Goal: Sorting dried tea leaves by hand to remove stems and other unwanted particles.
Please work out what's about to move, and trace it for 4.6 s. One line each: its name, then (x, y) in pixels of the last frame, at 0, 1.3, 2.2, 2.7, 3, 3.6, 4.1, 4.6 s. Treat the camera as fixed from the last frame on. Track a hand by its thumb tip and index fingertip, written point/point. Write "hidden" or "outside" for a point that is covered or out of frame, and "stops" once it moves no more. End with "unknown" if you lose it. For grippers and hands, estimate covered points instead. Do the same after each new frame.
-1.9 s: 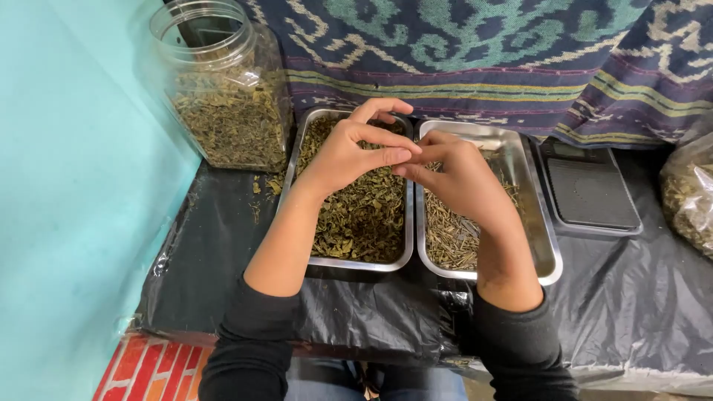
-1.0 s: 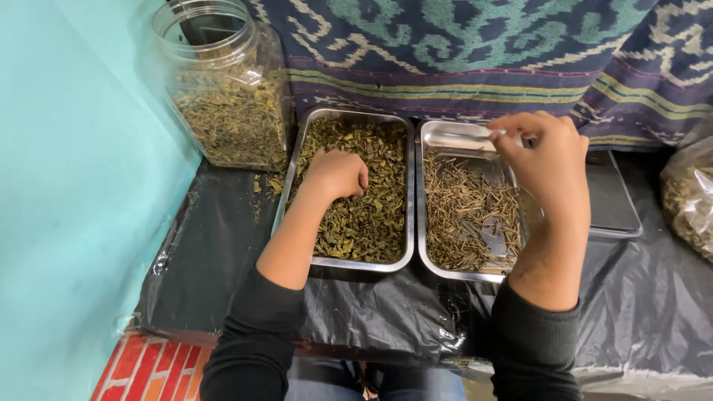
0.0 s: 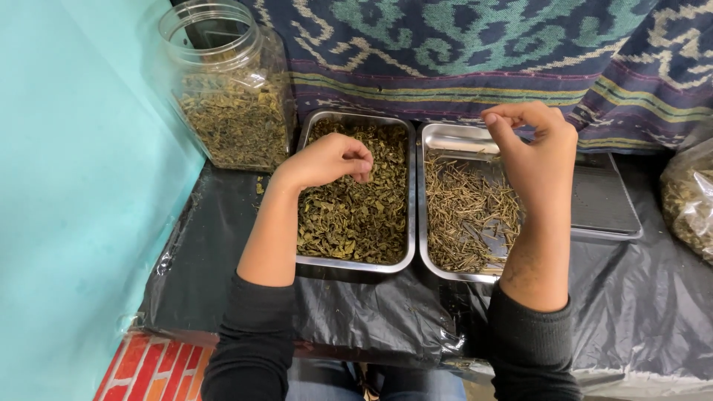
left hand: (370, 168)/(375, 174) (359, 167)/(360, 168) (349, 200)/(352, 184) (335, 216)/(326, 214) (344, 225)/(336, 215) (350, 187)/(354, 187) (349, 202)/(345, 200) (347, 212)/(338, 211)

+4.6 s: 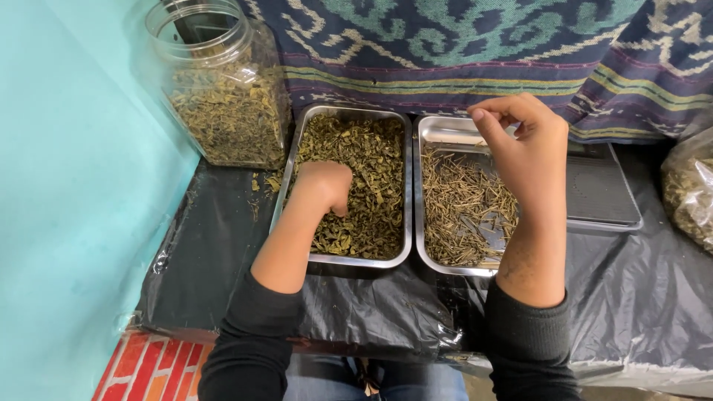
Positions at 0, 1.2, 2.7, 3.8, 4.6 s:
left hand: (344, 207)/(335, 207) (393, 171)/(393, 179) (394, 208)/(400, 192) (345, 176)/(365, 182) (352, 160)/(381, 157)
right hand: (477, 115)/(473, 110) (406, 177)/(408, 174) (468, 159)/(472, 126) (467, 165)/(467, 127) (468, 165)/(469, 128)

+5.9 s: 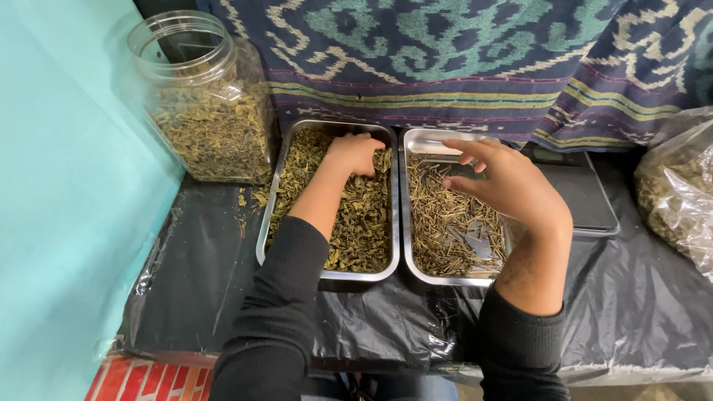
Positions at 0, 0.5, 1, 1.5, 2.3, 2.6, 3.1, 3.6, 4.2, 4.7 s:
dried tea leaf with stem: hidden hidden hidden hidden (350, 183) (355, 184) (375, 195) (391, 201) hidden hidden
left hand: (374, 172)/(383, 147) (350, 194)/(367, 170) (332, 204)/(373, 172) (335, 183)/(355, 170) (347, 181)/(349, 166) (355, 184)/(356, 163) (372, 196)/(371, 188) (350, 189)/(360, 183) (347, 195)/(341, 200) (345, 194)/(347, 197)
right hand: (445, 186)/(448, 146) (447, 186)/(449, 146) (450, 183)/(449, 146) (449, 176)/(445, 144) (446, 178)/(443, 143) (433, 183)/(433, 155) (377, 204)/(381, 202) (399, 203)/(390, 201) (381, 198)/(381, 186) (378, 198)/(378, 184)

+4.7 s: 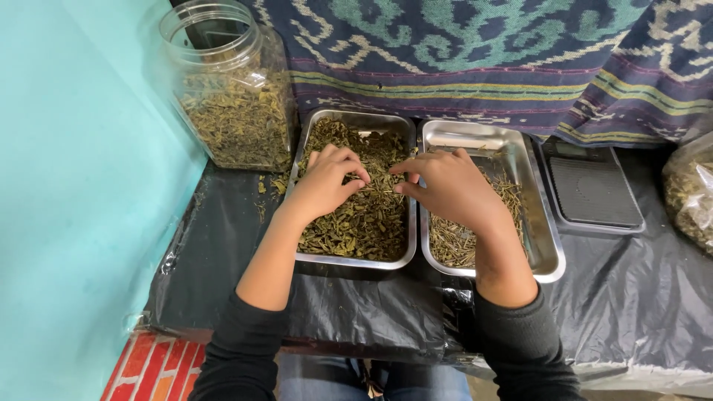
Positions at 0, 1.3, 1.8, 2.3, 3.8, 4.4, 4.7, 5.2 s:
left hand: (362, 183)/(364, 186) (379, 189)/(379, 183) (372, 196)/(367, 198) (387, 185)/(381, 187) (367, 207)/(356, 211) (377, 194)/(368, 201) (384, 184)/(366, 194) (376, 182)/(368, 185)
right hand: (396, 187)/(396, 173) (448, 162)/(450, 156) (467, 158)/(468, 142) (399, 187)/(404, 181) (471, 148)/(483, 152) (466, 150)/(476, 151) (399, 189)/(403, 180) (441, 173)/(446, 164)

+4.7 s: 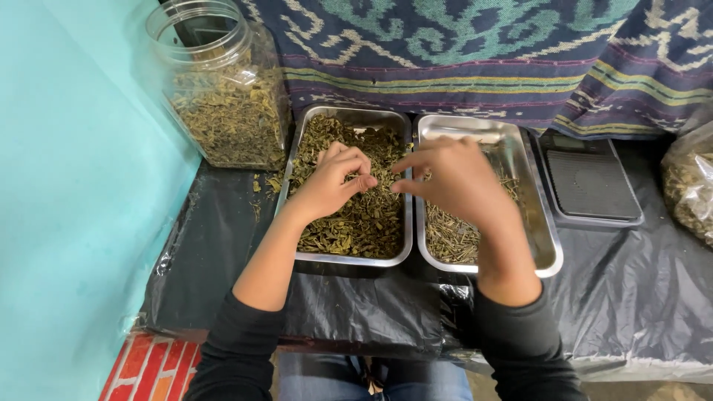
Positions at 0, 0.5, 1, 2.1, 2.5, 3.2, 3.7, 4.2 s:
left hand: (379, 180)/(361, 190) (371, 178)/(363, 180) (371, 184)/(366, 187) (385, 170)/(389, 161) (367, 187)/(367, 185) (381, 187)/(379, 188) (374, 179)/(372, 183) (401, 213)/(398, 199)
right hand: (393, 184)/(397, 175) (436, 167)/(441, 158) (434, 168)/(435, 145) (401, 172)/(406, 172) (464, 160)/(467, 141) (455, 159)/(460, 143) (441, 162)/(444, 146) (427, 173)/(428, 152)

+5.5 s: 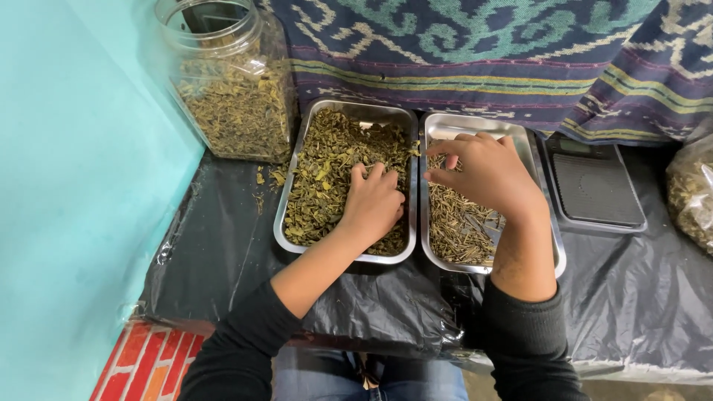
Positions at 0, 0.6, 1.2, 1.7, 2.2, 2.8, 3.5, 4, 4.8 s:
left hand: (400, 206)/(393, 207) (395, 208)/(392, 204) (393, 174)/(389, 175) (372, 178)/(380, 178) (377, 195)/(371, 201) (358, 175)/(366, 169) (376, 194)/(374, 200) (382, 188)/(378, 194) (397, 175)/(406, 164)
right hand: (428, 176)/(430, 159) (422, 176)/(428, 159) (397, 188)/(405, 183) (466, 175)/(455, 170) (468, 161)/(468, 142) (453, 164)/(454, 146) (447, 167)/(449, 147) (443, 168)/(447, 148) (406, 178)/(405, 178)

